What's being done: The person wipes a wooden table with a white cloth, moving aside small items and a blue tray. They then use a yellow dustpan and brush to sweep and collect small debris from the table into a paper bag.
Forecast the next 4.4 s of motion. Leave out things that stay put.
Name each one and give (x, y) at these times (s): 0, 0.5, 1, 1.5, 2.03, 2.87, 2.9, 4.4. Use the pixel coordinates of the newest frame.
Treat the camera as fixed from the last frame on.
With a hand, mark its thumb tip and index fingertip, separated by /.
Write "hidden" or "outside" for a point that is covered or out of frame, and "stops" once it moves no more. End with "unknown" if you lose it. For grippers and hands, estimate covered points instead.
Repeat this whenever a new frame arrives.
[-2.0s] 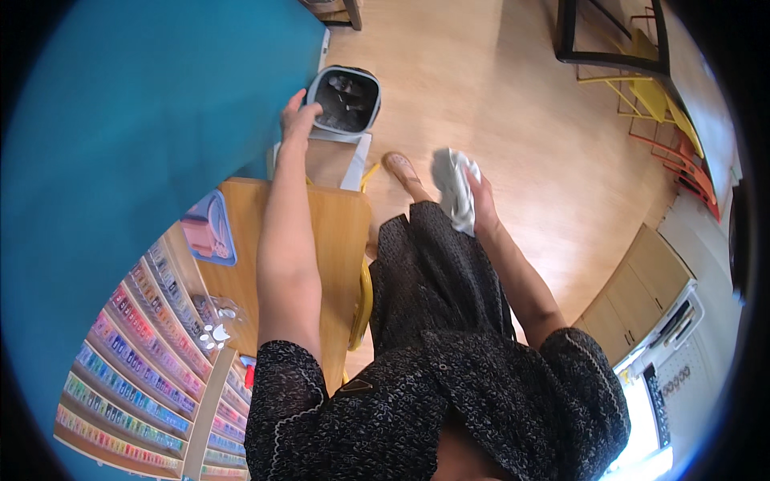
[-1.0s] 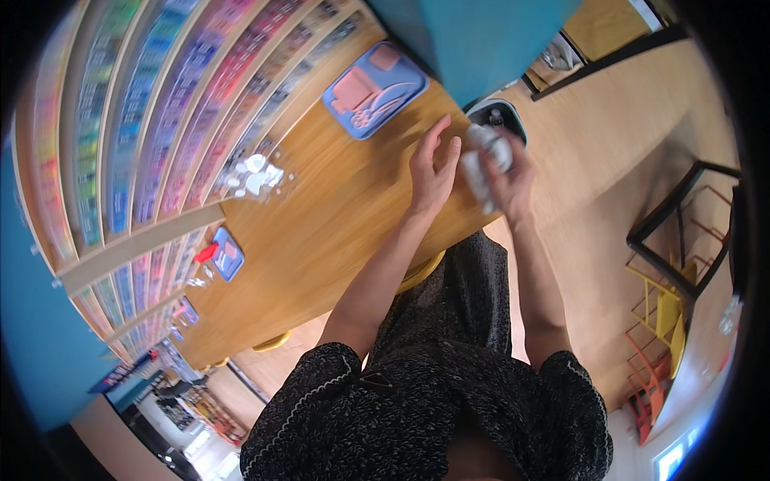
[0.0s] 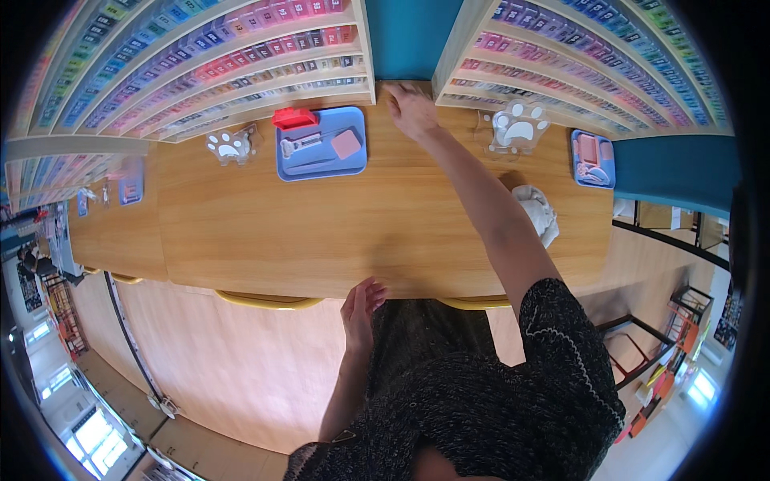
left hand: (359, 287)/(373, 280) (353, 279)/(365, 272) (355, 266)/(366, 259) (366, 185)/(381, 175) (363, 189)/(377, 185) (362, 195)/(377, 190) (362, 195)/(377, 190) (387, 205)/(407, 206)
right hand: (392, 99)/(388, 87) (385, 93)/(384, 90) (379, 89)/(380, 86) (389, 178)/(390, 173) (391, 97)/(386, 82) (383, 106)/(381, 96) (383, 107)/(381, 97) (400, 234)/(406, 233)

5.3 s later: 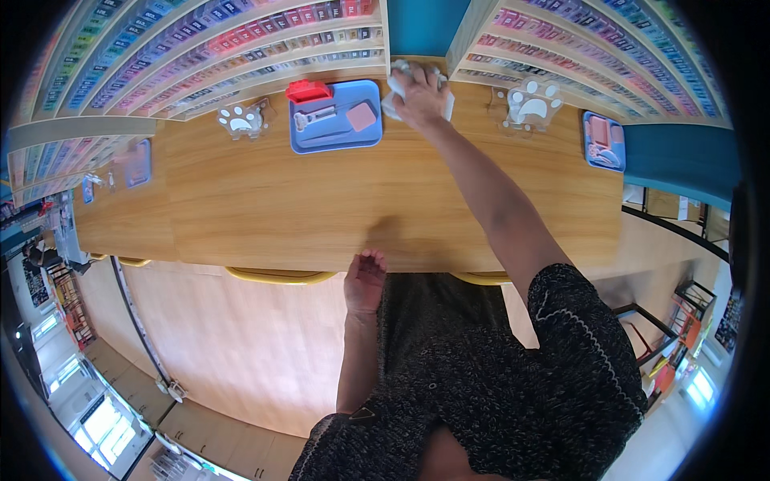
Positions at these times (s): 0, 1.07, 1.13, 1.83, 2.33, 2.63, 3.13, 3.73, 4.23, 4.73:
white cloth: (416, 93) (540, 355) (531, 366) (543, 375) (632, 389) (640, 395) stops
left hand: (354, 255)/(367, 253) (479, 238)/(489, 237) (511, 238)/(519, 236) (643, 341)/(642, 340) (664, 343)/(665, 346) (665, 350)/(663, 352) (656, 381)/(651, 382) (644, 386)/(637, 382) (643, 390)/(641, 395) (658, 359)/(657, 359)
right hand: (400, 97)/(396, 72) (546, 336)/(545, 335) (526, 348)/(526, 347) (536, 370)/(535, 367) (623, 388)/(623, 390) (630, 389)/(632, 397) (636, 383)/(635, 387) (647, 369)/(645, 371) (653, 374)/(652, 375) (655, 366)/(654, 366)

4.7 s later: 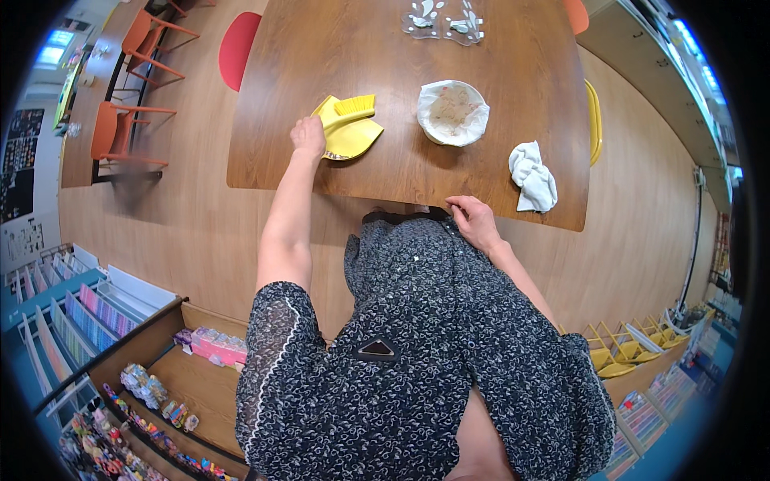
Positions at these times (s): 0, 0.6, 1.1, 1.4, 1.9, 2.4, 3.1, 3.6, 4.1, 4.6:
yellow hand brush: (345, 113) (344, 112) (497, 158) (488, 168) (486, 169) (495, 152) stops
yellow dustpan: (350, 137) (350, 137) (350, 137) (339, 138) (339, 138) (407, 153) (441, 180) (432, 175) (430, 189) (433, 186)
left hand: (316, 127)/(317, 124) (323, 141)/(316, 136) (448, 198)/(441, 176) (324, 172)/(303, 157) (343, 175)/(340, 182) (395, 211)/(391, 215) (376, 216)/(383, 206) (381, 167)/(388, 150) (389, 165)/(395, 148) (390, 161)/(396, 145)
right hand: (455, 208)/(450, 202) (430, 203)/(424, 195) (462, 182)/(466, 175) (479, 182)/(489, 181) (484, 182)/(491, 179) (471, 133)/(458, 134) (475, 159)/(462, 164) (479, 157)/(468, 157) (428, 170)/(412, 159) (439, 160)/(424, 147)

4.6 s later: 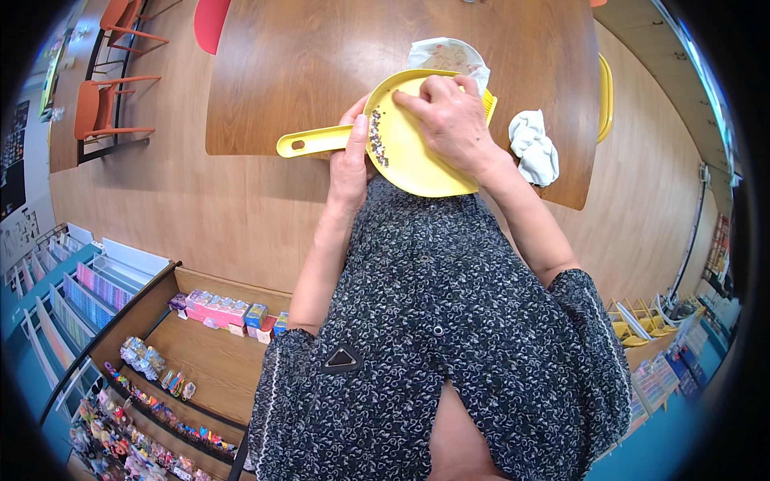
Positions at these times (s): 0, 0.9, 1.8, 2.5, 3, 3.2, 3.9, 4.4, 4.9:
yellow dustpan: (415, 142) (421, 132) (421, 132) (423, 127) (425, 123) (426, 121) (423, 120) (419, 119) (416, 118)
left hand: (361, 114)/(372, 97) (371, 106)/(378, 90) stops
right hand: (421, 114)/(404, 98) (412, 120)/(394, 107) (414, 115)/(397, 101) (429, 95)/(416, 81) (427, 95)/(414, 82) (456, 89)/(443, 75) (453, 91)/(442, 77) (459, 88)/(450, 72) (463, 84)/(452, 69)

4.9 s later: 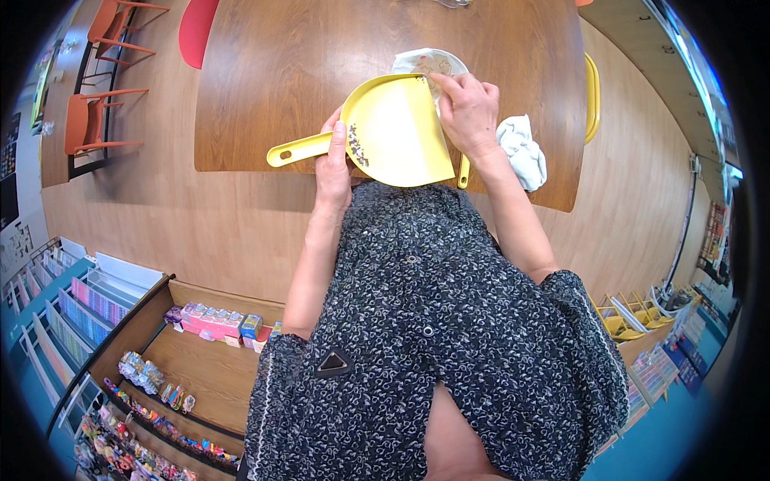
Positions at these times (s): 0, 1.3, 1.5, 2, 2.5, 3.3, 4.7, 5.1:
yellow dustpan: (392, 132) (388, 132) (390, 131) (388, 133) (380, 135) (395, 137) (403, 135) (410, 135)
left hand: (339, 122)/(349, 107) (333, 123)/(346, 107) (324, 124)/(346, 110) (322, 116)/(349, 104) (320, 107)/(352, 106) (342, 99)/(362, 89) (356, 95)/(372, 77) (362, 98)/(381, 82)
right hand: (442, 92)/(431, 78) (450, 88)/(443, 79) (457, 89)/(451, 82) (467, 83)/(461, 74) (451, 87)/(445, 78) (388, 102)/(376, 90) (389, 91)/(392, 86) (401, 95)/(408, 93)

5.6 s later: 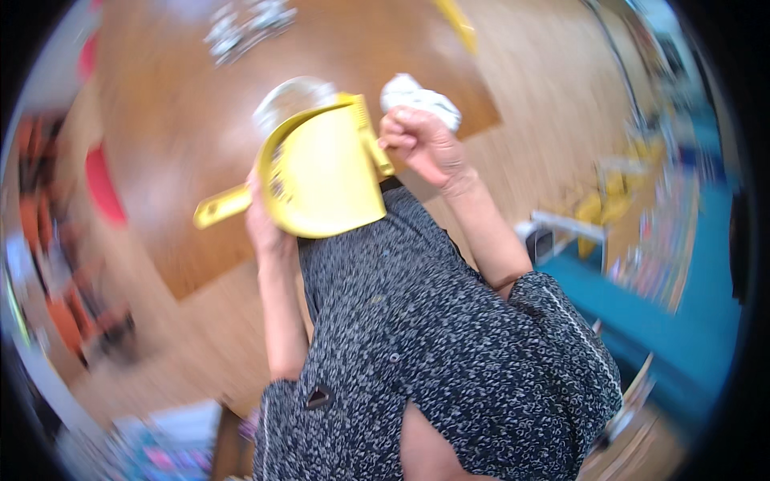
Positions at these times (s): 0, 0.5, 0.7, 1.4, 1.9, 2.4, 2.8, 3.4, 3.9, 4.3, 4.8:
yellow dustpan: (320, 168) (211, 289) (201, 322) (184, 351) (210, 349) (197, 353) (186, 345) (181, 332) (182, 320) (174, 318) (171, 321)
left hand: (252, 183)/(270, 165) (181, 326)/(186, 300) (189, 359)/(190, 338) (175, 393)/(173, 374) (177, 387)/(175, 353) (178, 383)/(168, 350) (172, 382)/(159, 351) (176, 376)/(165, 350) (188, 366)/(180, 346) (178, 361)/(168, 336) (174, 361)/(163, 335)
right hand: (404, 114)/(398, 120) (575, 203)/(573, 207) (611, 173)/(608, 178) (551, 204)/(549, 212) (367, 207)/(365, 208) (203, 364)/(192, 369) (198, 355)/(190, 356) (159, 279)/(156, 277) (171, 224)/(170, 218) (193, 321)/(187, 328) (187, 312)/(186, 323)

